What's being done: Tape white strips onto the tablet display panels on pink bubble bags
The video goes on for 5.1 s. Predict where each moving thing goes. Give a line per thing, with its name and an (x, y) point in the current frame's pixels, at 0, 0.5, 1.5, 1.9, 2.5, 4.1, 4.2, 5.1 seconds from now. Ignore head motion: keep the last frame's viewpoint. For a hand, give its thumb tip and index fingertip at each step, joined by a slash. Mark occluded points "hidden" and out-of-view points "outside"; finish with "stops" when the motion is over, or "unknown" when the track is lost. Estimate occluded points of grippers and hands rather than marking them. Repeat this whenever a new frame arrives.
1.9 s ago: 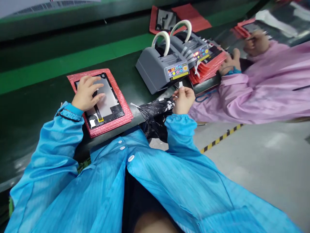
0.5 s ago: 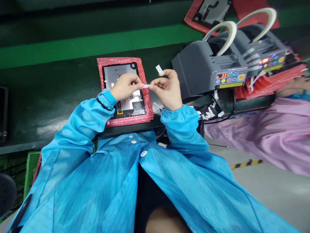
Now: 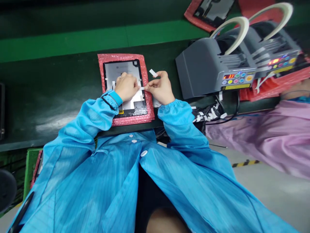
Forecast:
tablet display panel on pink bubble bag: (213, 10) (213, 10) (213, 10) (213, 10) (213, 10) outside (136, 29) (125, 87)
white tape strip: (153, 73) (151, 74) (141, 83) (141, 84) (140, 82) hidden hidden hidden
left hand: (139, 87)/(135, 90) (138, 88)/(135, 91) (137, 80)/(135, 84) (138, 81)/(134, 85) (137, 84)/(134, 86) (96, 24)/(107, 42) unknown
right hand: (140, 86)/(151, 77) (139, 88)/(151, 78) (142, 81)/(147, 84) (141, 84)/(144, 85) (143, 85)/(144, 86) (169, 21)/(158, 23) (161, 51)/(158, 45) (227, 93)/(211, 104)

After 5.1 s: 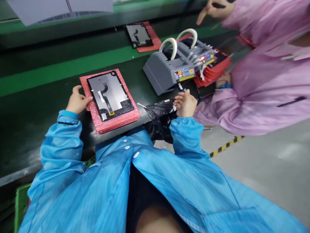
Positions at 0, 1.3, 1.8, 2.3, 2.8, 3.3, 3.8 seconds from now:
white tape strip: (181, 87) (106, 86) (108, 86) (108, 86) hidden hidden hidden
white tape strip: hidden hidden hidden (183, 85) (195, 81) (163, 75) (136, 76)
white tape strip: hidden hidden hidden hidden (182, 85) (150, 90) (129, 92)
left hand: (91, 99)/(84, 88) (107, 97)/(109, 89) (108, 98)/(109, 88) (110, 92)/(109, 87) (119, 92)/(117, 87) (137, 92)/(135, 87) (126, 90)/(123, 94)
right hand: (183, 85)/(178, 95) (109, 87)/(111, 89) (132, 81)/(137, 88) (186, 84)/(184, 90) (189, 80)/(190, 85) (150, 89)/(163, 83) (127, 89)/(138, 81)

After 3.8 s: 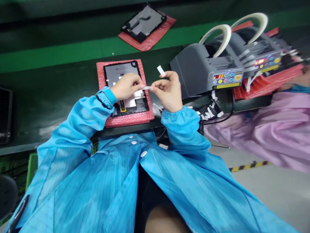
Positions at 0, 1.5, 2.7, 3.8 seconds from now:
white tape strip: (161, 71) (145, 79) (141, 82) (141, 85)
left hand: (144, 85)/(139, 89) (138, 75)/(137, 77) (137, 80)/(136, 84) (137, 85)/(134, 86)
right hand: (146, 85)/(160, 77) (145, 75)/(150, 82) (140, 80)/(145, 82) (144, 88)/(138, 90)

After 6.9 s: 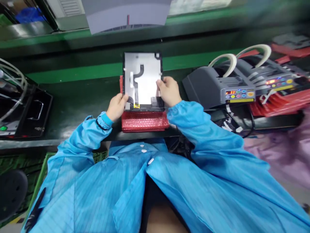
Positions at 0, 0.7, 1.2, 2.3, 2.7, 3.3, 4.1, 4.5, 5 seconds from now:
tablet display panel on pink bubble bag: (142, 82) (142, 98) stops
white tape strip: hidden hidden (234, 106) (139, 87) (141, 87) (141, 87) hidden hidden hidden
white tape strip: hidden hidden hidden hidden hidden (238, 110) (256, 99) (191, 84) (177, 82)
white tape strip: hidden hidden hidden hidden hidden hidden (217, 105) (169, 99) (161, 97)
left hand: (127, 92)/(124, 102) (126, 106)/(120, 113) (134, 90)/(135, 90) (138, 100)/(141, 92) (140, 96)/(142, 88) (146, 88)/(141, 87) (174, 97)/(170, 94) (169, 97)/(162, 100) (159, 95)/(154, 98)
right hand: (156, 79)/(154, 82) (186, 96)/(183, 103) (229, 105)/(226, 114) (139, 88)/(142, 90) (186, 92)/(187, 104) (240, 109)/(234, 116) (220, 103)/(236, 102) (172, 96)/(187, 92) (160, 94)/(173, 88)

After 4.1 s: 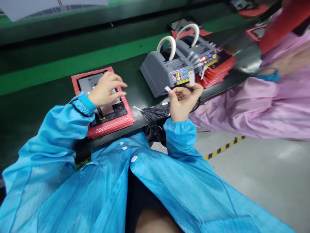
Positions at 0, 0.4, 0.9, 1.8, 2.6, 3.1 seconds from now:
white tape strip: (192, 79) (139, 75) (130, 75) (123, 77) (117, 88) (117, 89)
white tape strip: (168, 89) (127, 93) (121, 93) (120, 94) stops
left hand: (128, 92)/(127, 88) (126, 92)/(122, 96) (118, 92)/(115, 95) (116, 92)/(112, 96) (114, 85)/(112, 88) (113, 87)/(112, 92)
right hand: (169, 88)/(181, 84) (126, 91)/(139, 84) (118, 90)/(129, 81) (117, 91)/(123, 82) (113, 88)/(120, 92) (116, 87)/(120, 90)

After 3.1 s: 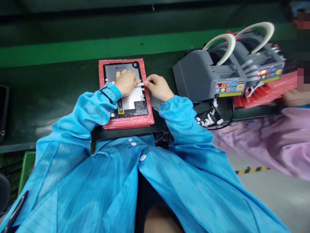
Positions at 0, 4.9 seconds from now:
tablet display panel on pink bubble bag: (126, 90) (36, 193)
left hand: (138, 81)/(135, 86) (23, 225)/(30, 216)
right hand: (141, 82)/(145, 86) (24, 182)/(32, 175)

